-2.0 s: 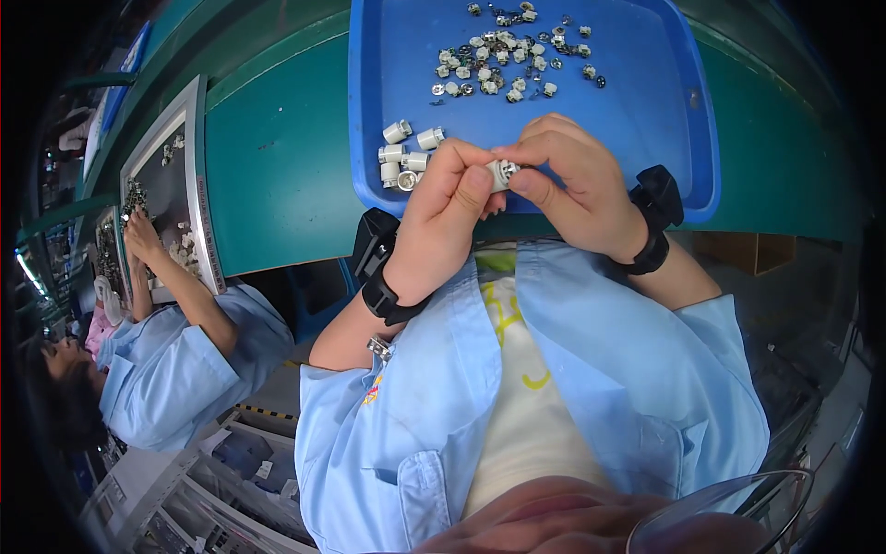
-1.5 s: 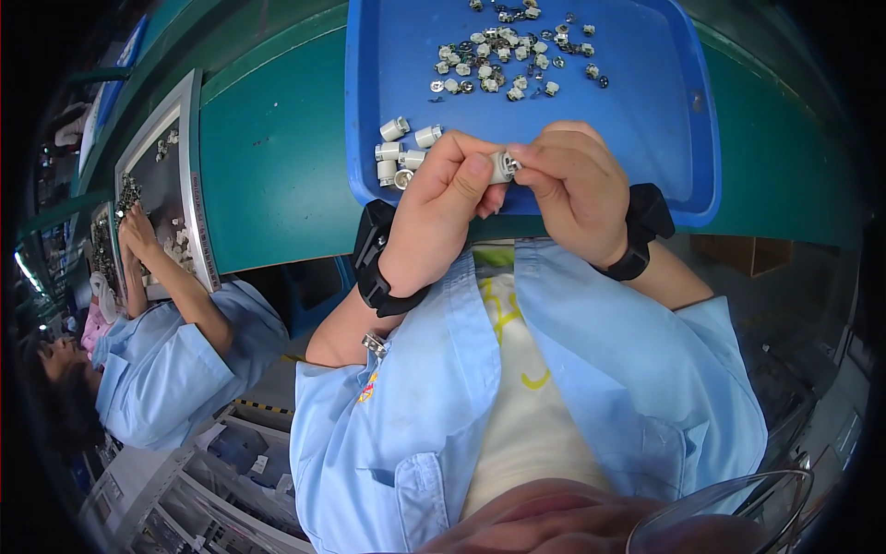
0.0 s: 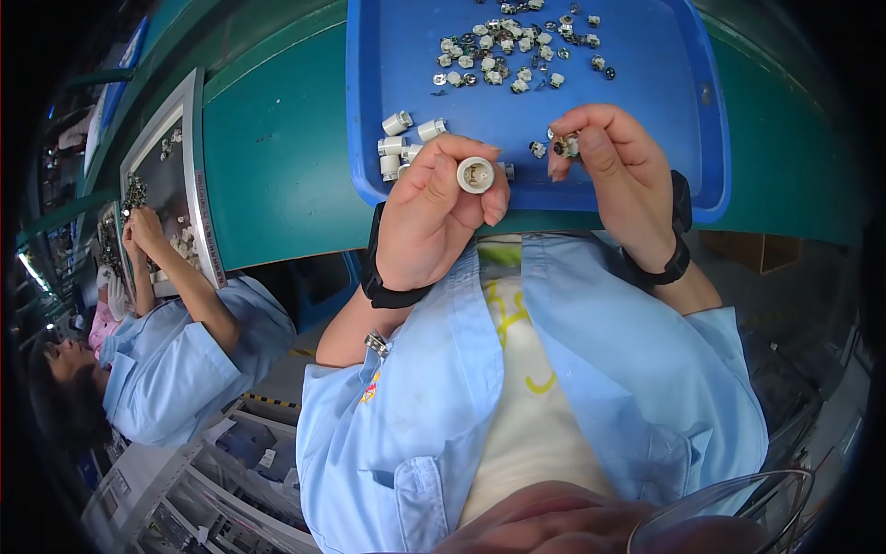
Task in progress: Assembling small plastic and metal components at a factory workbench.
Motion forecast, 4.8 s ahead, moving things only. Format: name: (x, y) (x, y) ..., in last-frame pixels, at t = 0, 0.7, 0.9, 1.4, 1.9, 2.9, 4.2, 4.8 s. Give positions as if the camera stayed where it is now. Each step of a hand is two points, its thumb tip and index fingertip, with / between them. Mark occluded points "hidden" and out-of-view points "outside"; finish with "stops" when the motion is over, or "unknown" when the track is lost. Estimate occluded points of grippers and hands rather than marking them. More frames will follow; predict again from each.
white cylindrical plastic housing: (475, 175) (485, 174) (481, 175) (485, 172) (488, 174) (512, 200) (508, 226) (478, 183)
small white and metal insert: (566, 145) (582, 137) (590, 134) (547, 149) (541, 165) (521, 181) (510, 206) (503, 185)
left hand: (435, 160)/(490, 157) (446, 161)/(491, 154) (442, 163)/(484, 153) (451, 161)/(490, 150) (459, 167)/(489, 152) (516, 196)/(527, 170) (491, 213)/(515, 201) (474, 186)/(473, 164)
right hand: (588, 139)/(554, 127) (607, 134)/(557, 108) (613, 137)/(568, 110) (556, 167)/(552, 124) (546, 181)/(540, 152) (544, 190)/(540, 174) (528, 223)/(511, 187) (522, 206)/(517, 176)

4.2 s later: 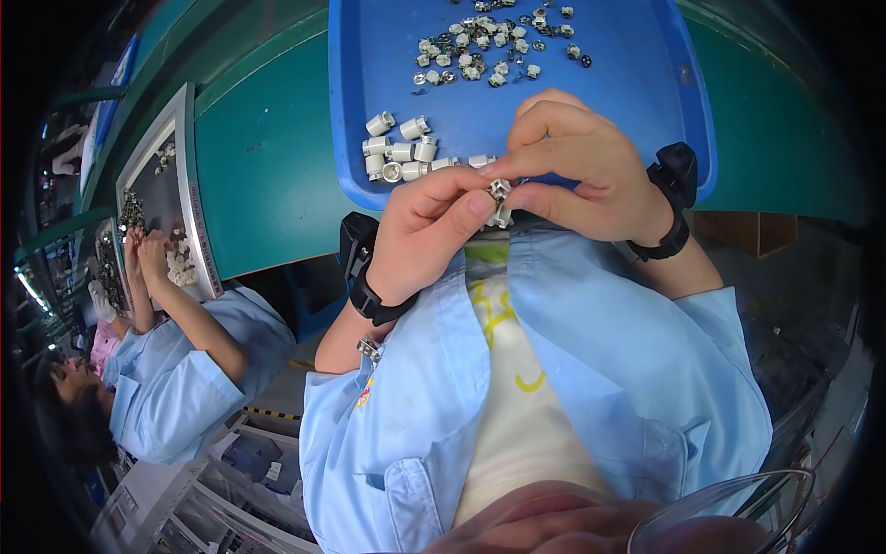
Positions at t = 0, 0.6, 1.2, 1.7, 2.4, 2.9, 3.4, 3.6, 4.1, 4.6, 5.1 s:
white cylindrical plastic housing: (498, 211) (466, 171) (474, 165) (488, 180) (498, 186) (498, 190) (502, 204) (510, 220) (521, 208) (491, 191) (494, 197)
small white and metal insert: (498, 190) (490, 171) (497, 162) (513, 179) (525, 185) (523, 189) (527, 202) (531, 215) (534, 205) (514, 189) (516, 199)
left hand: (481, 198)/(504, 186) (462, 174)/(459, 153) (491, 183)/(477, 147) (503, 196)/(488, 157) (513, 203)/(503, 164) (518, 209)/(501, 167) (531, 231)/(505, 186) (541, 248)/(520, 202) (540, 248)/(532, 205) (516, 216)/(491, 174) (503, 208)/(505, 164)
right hand: (518, 206)/(498, 170) (511, 191)/(504, 161) (517, 183)/(504, 150) (536, 192)/(527, 169) (541, 200)/(542, 174) (543, 204)/(546, 186) (546, 219)/(541, 194) (543, 222)/(530, 195) (541, 222)/(528, 199) (532, 182)/(512, 172) (531, 202)/(509, 183)

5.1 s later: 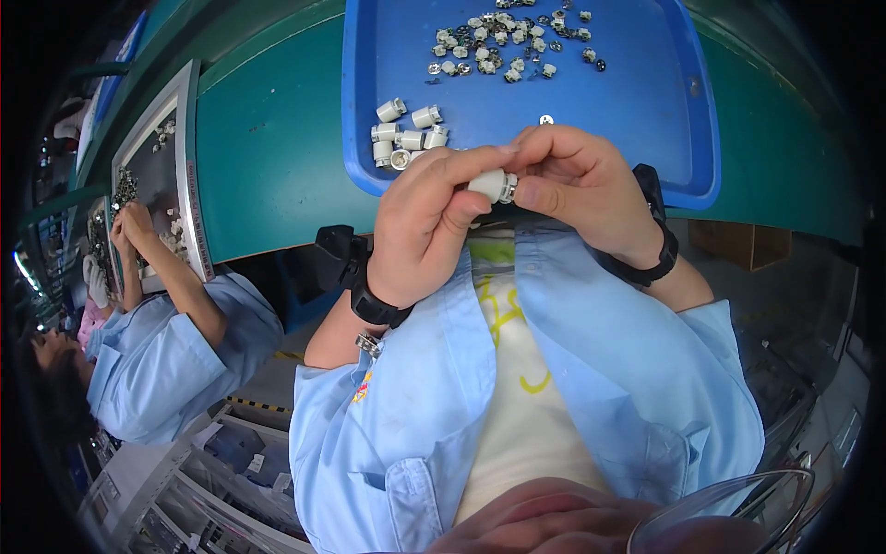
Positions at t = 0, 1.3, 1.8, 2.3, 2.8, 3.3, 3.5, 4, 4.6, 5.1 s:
white cylindrical plastic housing: (487, 186) (505, 259) (504, 250) (498, 222) (450, 155) (435, 115) (430, 113) outside outside outside
small white and metal insert: (509, 188) (510, 274) (510, 263) (504, 238) (468, 176) (467, 117) (464, 113) outside hidden hidden
left hand: (495, 196)/(500, 153) (499, 258)/(524, 159) (495, 249)/(518, 155) (482, 215)/(509, 139) (452, 156)/(449, 91) (437, 132)/(425, 83) (437, 133)/(416, 86) (442, 138)/(427, 108) (459, 142)/(445, 119) (442, 146)/(446, 113)
right hand: (524, 192)/(503, 173) (504, 285)/(503, 232) (508, 276)/(494, 218) (492, 248)/(491, 197) (472, 202)/(444, 134) (464, 150)/(436, 95) (464, 148)/(432, 101) outside outside outside

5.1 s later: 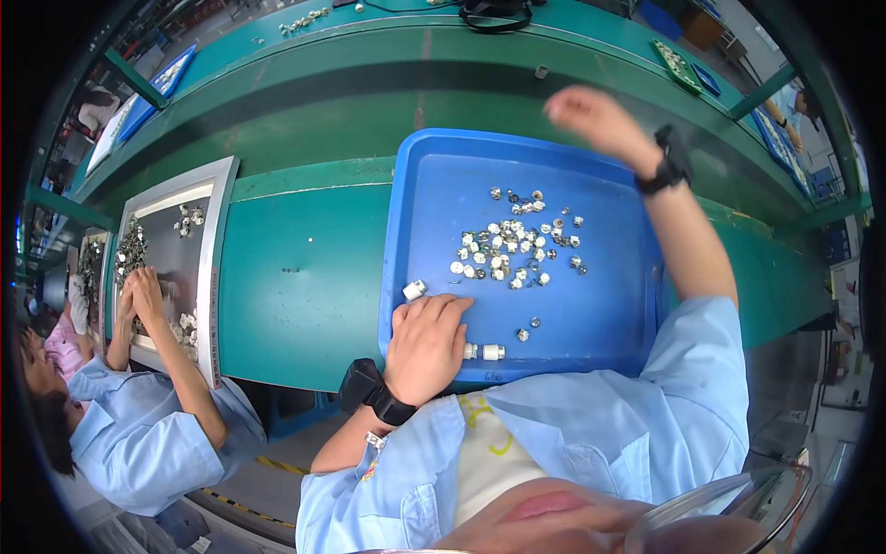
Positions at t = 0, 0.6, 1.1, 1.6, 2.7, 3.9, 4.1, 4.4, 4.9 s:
small white and metal insert: hidden hidden hidden (528, 291) (519, 312) (513, 319) (519, 334) (518, 342) (512, 322)
left hand: (459, 329)/(467, 303) (460, 312)/(475, 292) (463, 316)/(471, 297) (503, 307)/(507, 298) (510, 315)/(520, 295) (514, 329)/(509, 291) (511, 343)/(482, 282) (513, 349)/(487, 293) (499, 329)/(487, 285)
right hand: (553, 113)/(544, 110) (518, 236)/(520, 227) (531, 241)/(530, 230) (531, 300)/(517, 285) (526, 332)/(526, 316) (530, 328)/(530, 312) (527, 347)/(514, 322) (528, 353)/(513, 330) (520, 327)/(512, 311)

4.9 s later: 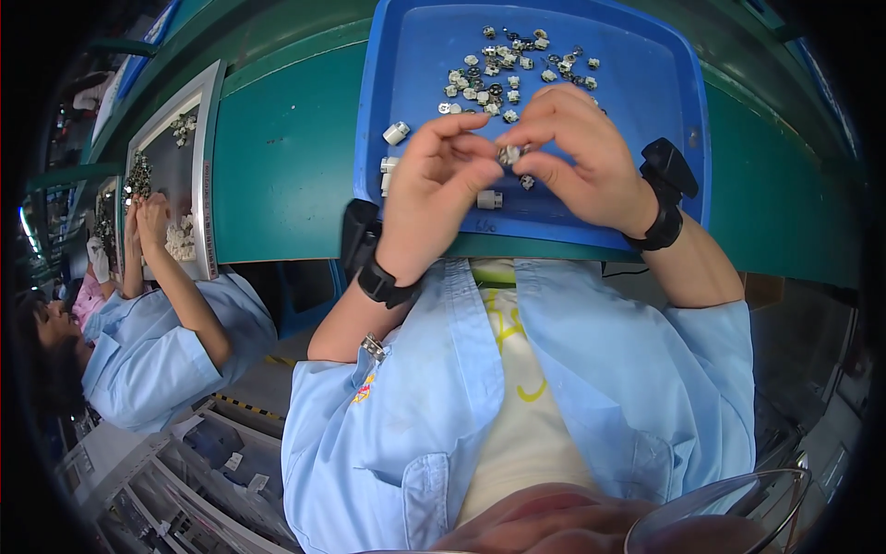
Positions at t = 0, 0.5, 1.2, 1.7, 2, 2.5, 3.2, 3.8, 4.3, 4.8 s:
white cylindrical plastic housing: (396, 133) (397, 128) (487, 162) (496, 168) (499, 173) (497, 178) (520, 200) (510, 179) (512, 173) (513, 193)
small white and metal insert: (508, 155) (514, 113) (510, 158) (518, 163) (521, 168) (518, 175) (531, 198) (526, 169) (522, 161) (501, 188)
left hand: (497, 170)/(480, 117) (400, 131)/(394, 114) (515, 186)/(496, 143) (514, 192)/(499, 153) (515, 197)/(492, 169) (513, 204)/(486, 177) (515, 217)/(516, 198) (528, 213)/(495, 169) (527, 208)/(487, 139) (492, 201)/(480, 141)
right hand: (520, 162)/(508, 140) (523, 128)/(515, 104) (528, 171)/(519, 143) (535, 179)/(527, 150) (537, 186)/(530, 157) (536, 199)/(522, 168) (539, 204)/(540, 188) (546, 167)/(519, 157) (538, 164)/(505, 147) (503, 214)/(488, 179)

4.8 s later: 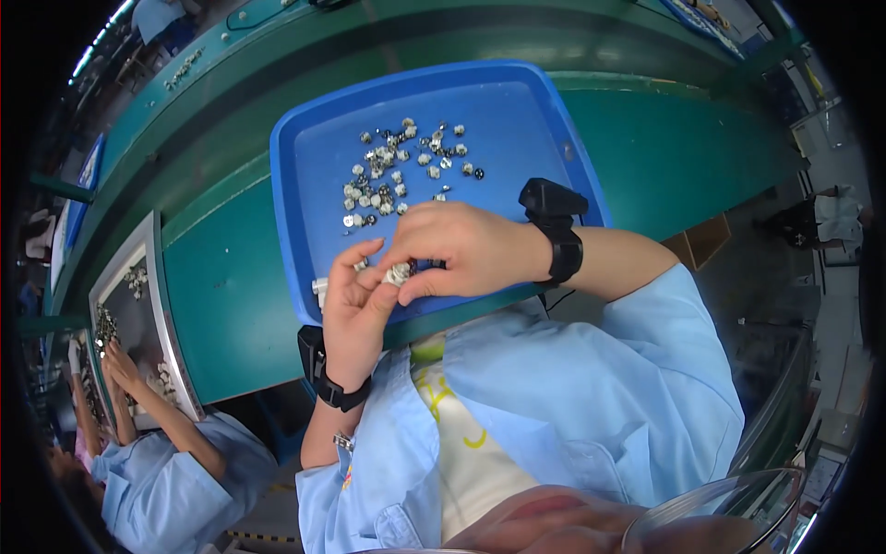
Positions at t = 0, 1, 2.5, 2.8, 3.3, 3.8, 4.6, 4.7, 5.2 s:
white cylindrical plastic housing: (393, 277) (421, 16) hidden hidden (400, 14) hidden hidden hidden hidden
small white and metal insert: hidden hidden (402, 217) (407, 228) (385, 236) (397, 230) (406, 233) stops
left hand: (400, 286)/(375, 240) (383, 278)/(381, 252) (401, 240)/(407, 227) (403, 233)/(412, 220) (378, 242)/(389, 232) (396, 239)/(392, 216) (405, 245)/(396, 219) (409, 243)/(399, 220) (414, 250)/(404, 233)
right hand: (409, 294)/(386, 270) (405, 21)/(418, 12) (415, 223)/(396, 205) (422, 235)/(399, 217) (411, 246)/(409, 233) (418, 231)/(408, 222) (428, 234)/(425, 226) stops

